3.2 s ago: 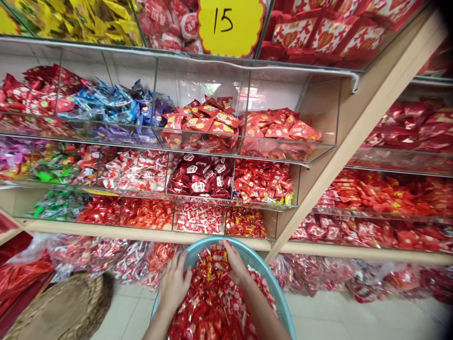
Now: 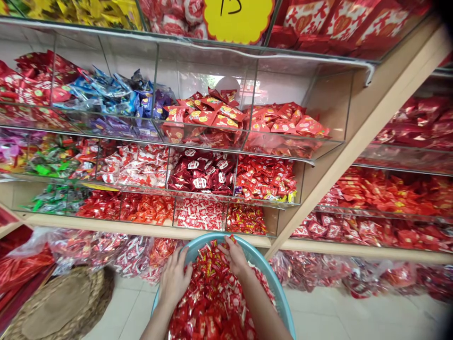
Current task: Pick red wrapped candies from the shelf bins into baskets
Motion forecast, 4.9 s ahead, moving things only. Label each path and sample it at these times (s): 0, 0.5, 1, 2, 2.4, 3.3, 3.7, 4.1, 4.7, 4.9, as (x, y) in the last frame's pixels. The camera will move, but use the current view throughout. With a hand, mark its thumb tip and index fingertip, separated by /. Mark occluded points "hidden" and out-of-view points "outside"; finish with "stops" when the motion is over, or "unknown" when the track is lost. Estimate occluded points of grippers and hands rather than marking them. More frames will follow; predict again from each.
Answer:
right hand: (225, 235)/(228, 237) (230, 240)/(229, 241) (224, 247)/(226, 243) (223, 254)/(222, 249) (222, 296)/(215, 285) (229, 266)/(229, 259) (246, 225)/(247, 219) (227, 227)/(235, 207) (225, 230)/(232, 207) (225, 226)/(231, 207)

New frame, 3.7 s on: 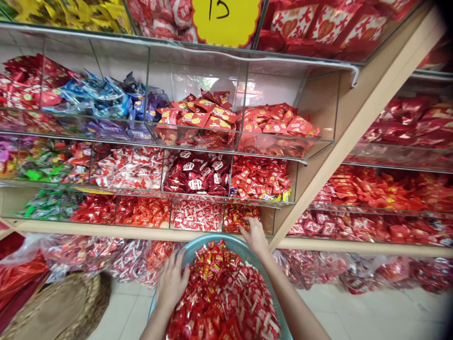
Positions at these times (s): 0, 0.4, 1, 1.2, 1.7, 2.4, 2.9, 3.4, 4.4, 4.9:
handful of red and gold wrapped candies: hidden hidden hidden hidden hidden hidden (246, 212) (250, 218) (221, 249) hidden
right hand: (242, 226)/(243, 219) (224, 228)/(232, 207) (222, 231)/(229, 208) (223, 228)/(228, 208) (225, 224)/(231, 210) (230, 219)/(233, 210) (241, 211)/(243, 206) (252, 207)/(252, 211) (217, 246)/(216, 246) (226, 240)/(224, 240)

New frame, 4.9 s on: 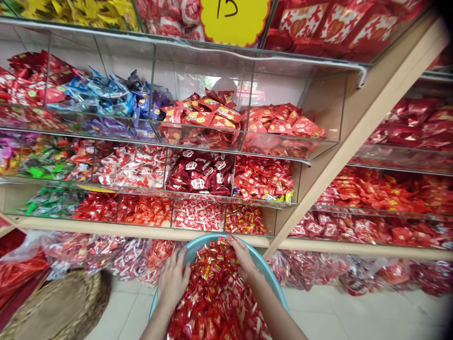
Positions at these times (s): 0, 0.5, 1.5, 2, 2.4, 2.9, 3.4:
right hand: (228, 240)/(226, 240) (221, 247)/(219, 249) (232, 248)/(232, 250) (215, 245)/(216, 242) (231, 247)/(228, 248) (226, 239)/(225, 242) (220, 236)/(222, 238)

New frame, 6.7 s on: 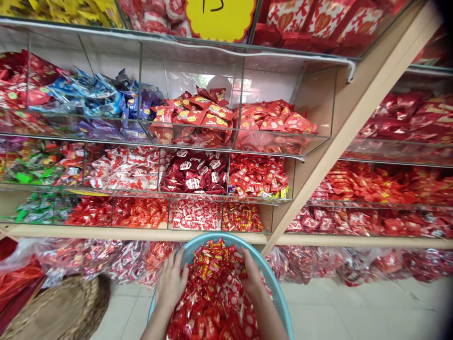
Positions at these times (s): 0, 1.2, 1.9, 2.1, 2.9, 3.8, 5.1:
right hand: (240, 249)/(240, 251) (236, 239)/(237, 241) (243, 246)/(243, 247) (237, 251)/(236, 251) (232, 258)/(229, 258) (236, 228)/(252, 214) (244, 218)/(247, 214)

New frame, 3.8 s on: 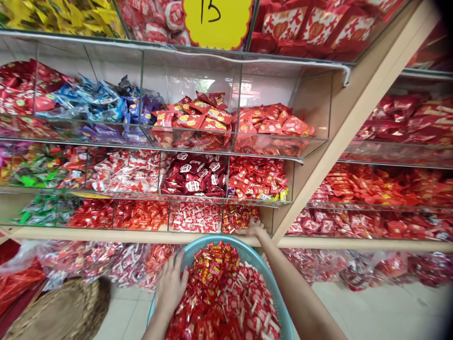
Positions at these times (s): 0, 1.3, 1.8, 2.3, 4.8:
handful of red and gold wrapped candies: hidden (248, 221) (254, 222) (233, 242) hidden
right hand: (236, 231)/(252, 217) (245, 220)/(248, 216) (255, 211)/(256, 214) (235, 234)/(234, 236) unknown

